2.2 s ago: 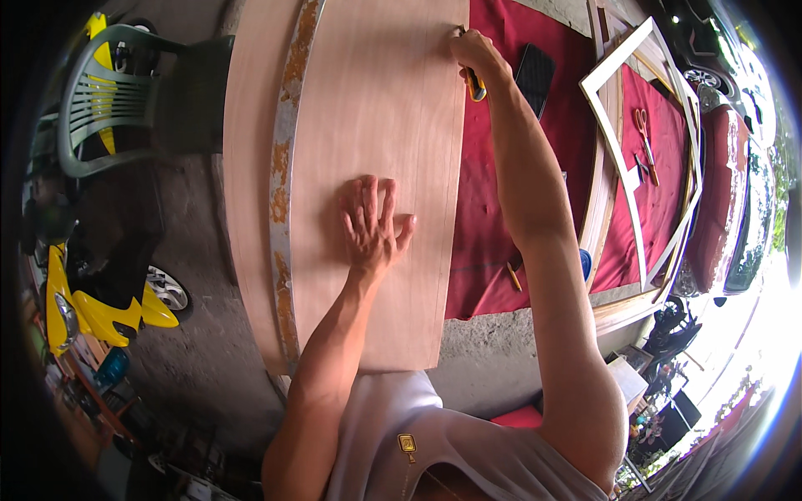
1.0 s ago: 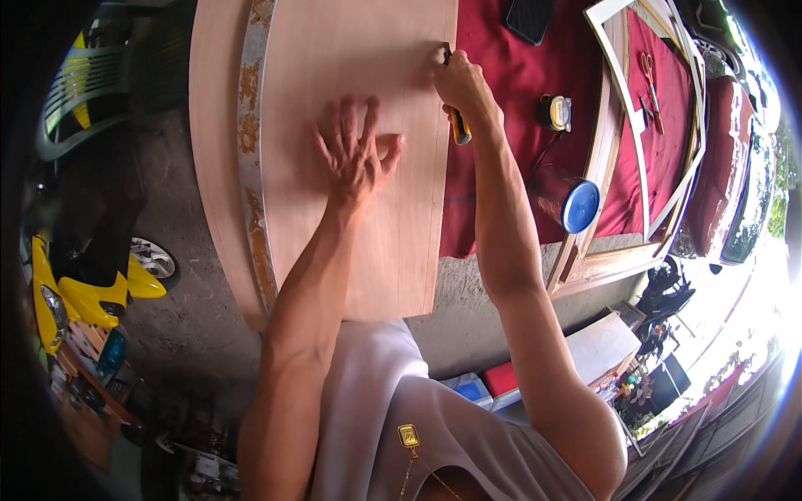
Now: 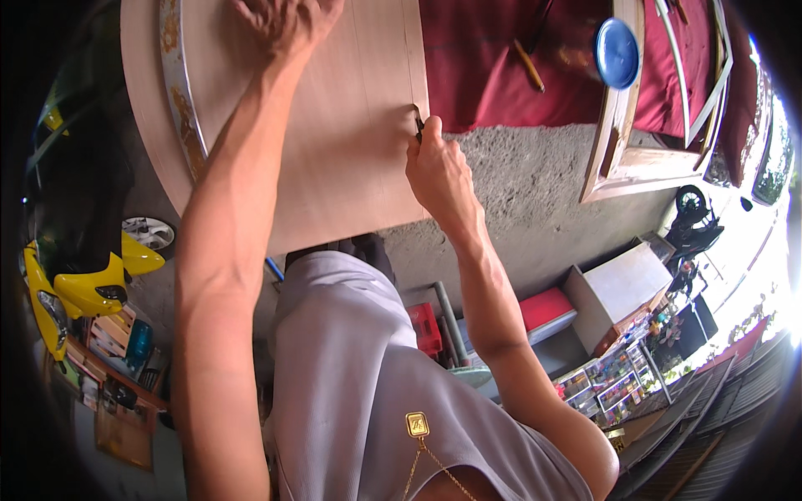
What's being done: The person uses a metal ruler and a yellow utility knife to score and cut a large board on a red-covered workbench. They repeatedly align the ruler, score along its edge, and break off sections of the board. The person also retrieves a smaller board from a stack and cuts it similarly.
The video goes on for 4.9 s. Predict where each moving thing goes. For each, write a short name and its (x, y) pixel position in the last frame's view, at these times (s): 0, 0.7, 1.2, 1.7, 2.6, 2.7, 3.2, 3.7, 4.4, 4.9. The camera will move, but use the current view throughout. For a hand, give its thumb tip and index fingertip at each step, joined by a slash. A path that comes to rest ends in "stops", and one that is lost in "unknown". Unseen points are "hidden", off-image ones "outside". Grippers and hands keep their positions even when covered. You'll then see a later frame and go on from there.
yellow utility knife: (425, 157) (423, 228) (459, 257) outside hidden hidden hidden hidden outside outside
right hand: (414, 143)/(430, 143) (415, 229)/(429, 228) (449, 252)/(457, 254) outside unknown

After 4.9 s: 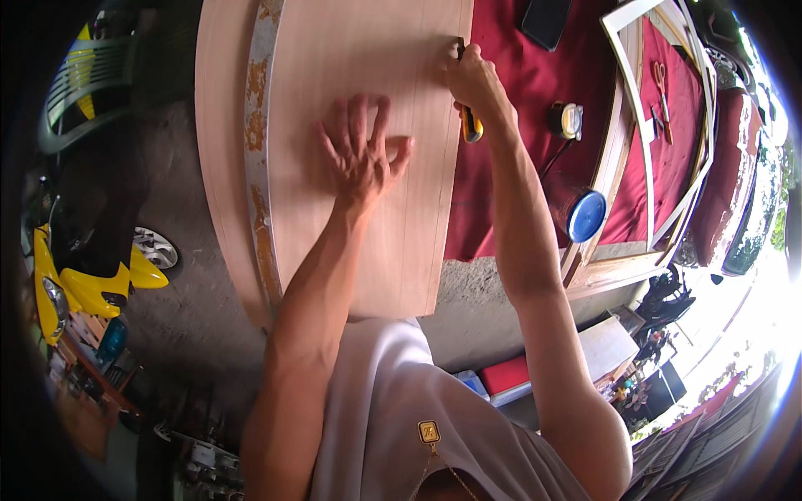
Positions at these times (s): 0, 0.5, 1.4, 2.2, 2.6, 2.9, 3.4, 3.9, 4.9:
yellow utility knife: (467, 110) (443, 227) (422, 311) (434, 340) (447, 324) (437, 295) (441, 268) (445, 294) (410, 204)
large pinkish plywood board: (338, 88) (338, 88) (338, 88) (338, 88) (338, 88) (361, 56) (352, 64) (352, 114) (342, 100)
left hand: (407, 140)/(384, 99) (401, 130)/(380, 94) (396, 109)/(367, 68) (402, 117)/(376, 75) (391, 137)/(365, 93) (251, 192)/(208, 198) (239, 202)/(229, 213) (264, 246)/(252, 249) (148, 256)/(153, 261)
right hand: (446, 58)/(462, 67) (437, 194)/(449, 195) (418, 313)/(426, 312) (433, 325)/(440, 328) (449, 304)/(456, 310) (435, 276)/(447, 280) (426, 263)/(444, 252) (436, 284)/(448, 280) (400, 196)/(414, 189)

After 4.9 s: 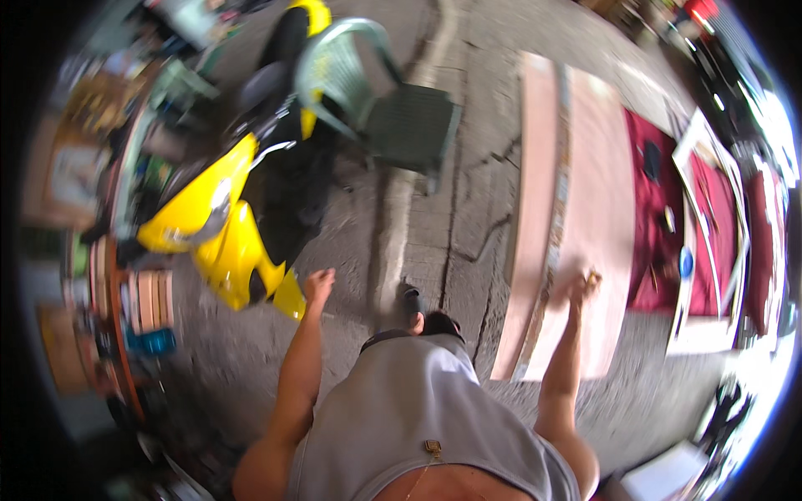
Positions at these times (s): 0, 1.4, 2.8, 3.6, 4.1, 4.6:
yellow utility knife: (586, 283) (587, 169) (583, 143) (610, 199) stops
long rusty metal ruler: (558, 210) (540, 193) stops
left hand: (334, 272)/(333, 281) (554, 76)/(552, 75) (650, 173)/(650, 176) (608, 263)/(612, 279) stops
right hand: (583, 276)/(589, 274) (584, 161)/(589, 176) (595, 160)/(587, 160) (618, 226)/(608, 225) stops

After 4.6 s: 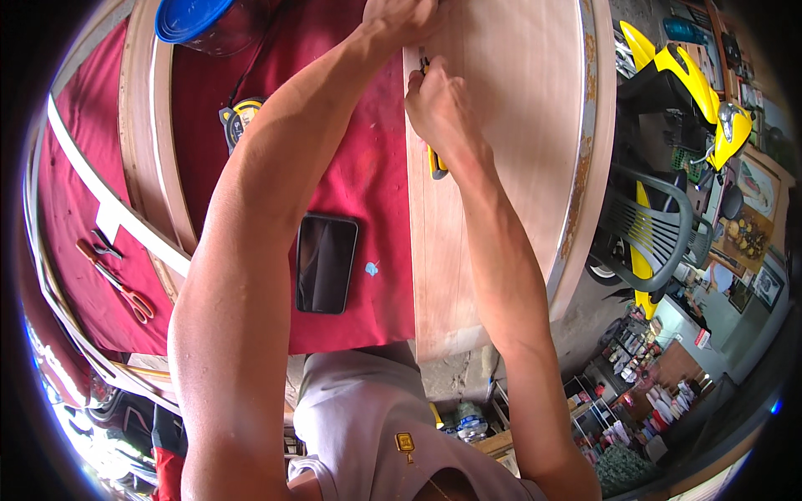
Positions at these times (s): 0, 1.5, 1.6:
yellow utility knife: (434, 140) (438, 195) (438, 206)
right hand: (414, 72)/(430, 79) (420, 131)/(433, 126) (418, 147)/(433, 144)

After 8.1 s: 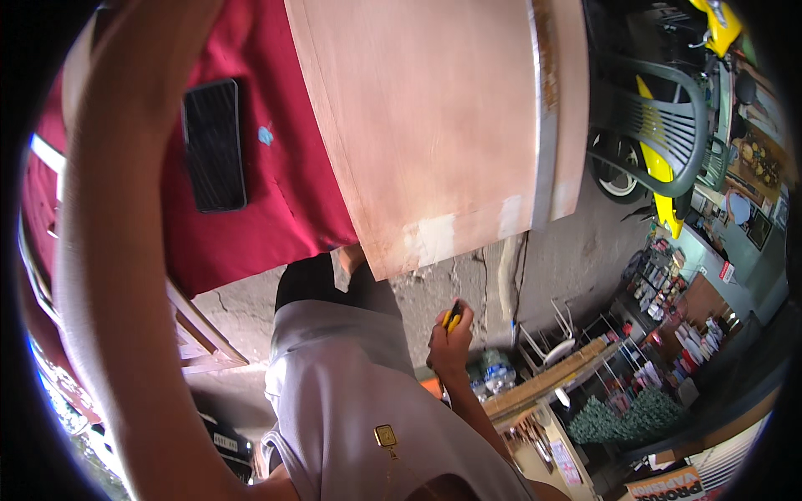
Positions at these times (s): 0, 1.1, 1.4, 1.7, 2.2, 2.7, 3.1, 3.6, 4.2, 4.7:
yellow utility knife: (449, 324) (487, 57) stops
long narrow light wood board: hidden hidden hidden hidden hidden hidden (409, 477) (409, 477) (407, 476) (419, 495)
left hand: outside (392, 413)/(404, 402) (390, 439)/(377, 437) (415, 459)/(398, 454) (407, 436)/(408, 432) (417, 434)/(418, 430) (424, 439)/(423, 439) (438, 423)/(439, 419) (439, 443)/(439, 441) (413, 492)/(412, 492)
right hand: (441, 317)/(456, 298) (400, 478)/(393, 486) (428, 441)/(425, 447) (386, 430)/(388, 422) (396, 454)/(400, 447) (378, 427)/(374, 425) (376, 424)/(374, 422) (407, 476)/(406, 475) (402, 479)/(400, 480) outside

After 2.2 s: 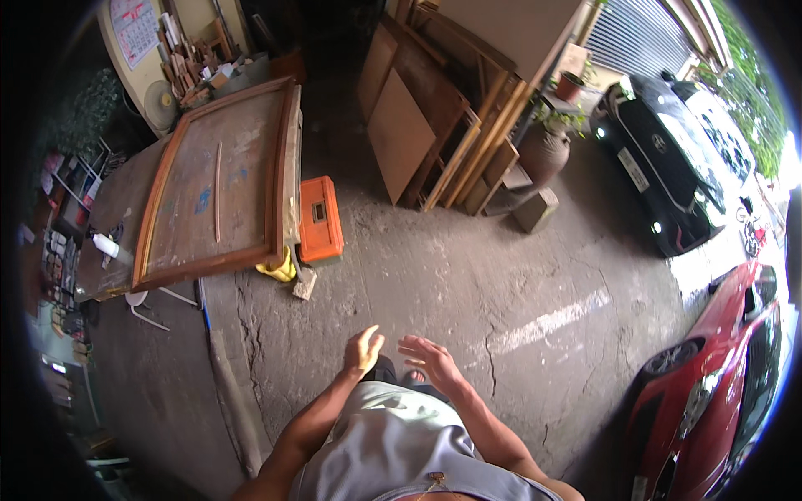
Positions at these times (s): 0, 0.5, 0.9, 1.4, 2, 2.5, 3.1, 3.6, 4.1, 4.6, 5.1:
long narrow light wood board: hidden hidden (393, 6) (393, 6) (396, 7) outside outside (419, 116) (489, 310) outside outside
left hand: (382, 339)/(376, 329) (351, 205)/(347, 205) (341, 115)/(343, 115) (315, 106)/(313, 112) (325, 49)/(325, 52) outside outside (448, 100)/(470, 115) (544, 301)/(544, 306) outside unknown
right hand: (421, 336)/(405, 336) (424, 213)/(429, 217) (421, 172)/(423, 176) (395, 11)/(397, 12) (406, 5)/(410, 5) outside (376, 14)/(381, 18) (348, 99)/(345, 108) (357, 200)/(354, 208) (351, 419)/(347, 423) outside

